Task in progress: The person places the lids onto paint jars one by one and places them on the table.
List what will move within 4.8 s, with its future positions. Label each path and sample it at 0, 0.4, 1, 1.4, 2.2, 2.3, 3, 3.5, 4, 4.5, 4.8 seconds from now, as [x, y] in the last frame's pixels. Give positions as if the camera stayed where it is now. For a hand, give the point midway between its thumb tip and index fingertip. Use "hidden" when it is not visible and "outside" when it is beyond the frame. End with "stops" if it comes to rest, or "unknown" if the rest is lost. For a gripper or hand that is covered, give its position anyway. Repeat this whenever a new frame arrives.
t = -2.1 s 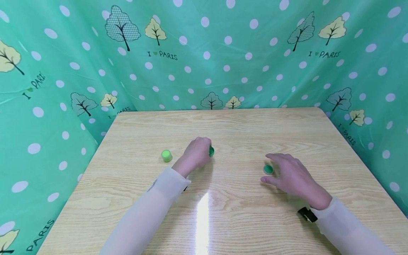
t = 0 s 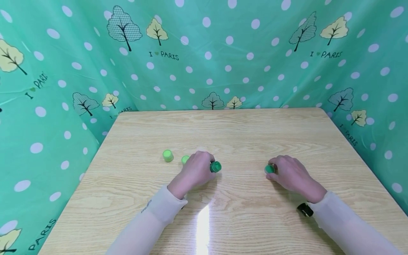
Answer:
dark green jar lid: [270, 169] [269, 168] [266, 166] [262, 165] [254, 164] [253, 164] [245, 164] [240, 166] [235, 167] [231, 169] [229, 169]
left hand: [209, 173] [209, 175] [210, 175] [211, 176] [213, 177] [212, 177] [212, 179] [214, 180] stops
right hand: [267, 172] [267, 171] [264, 168] [259, 168] [250, 166] [249, 166] [241, 166] [236, 168] [232, 170] [227, 172] [226, 173]

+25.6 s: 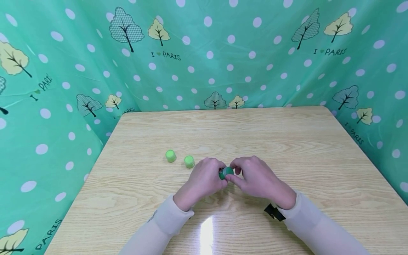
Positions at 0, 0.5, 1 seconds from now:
dark green paint jar: [222, 174] [220, 172] [216, 169]
dark green jar lid: [229, 171] [225, 169] [218, 167]
left hand: [221, 181] [221, 178] [212, 174]
right hand: [226, 177] [227, 172] [229, 168]

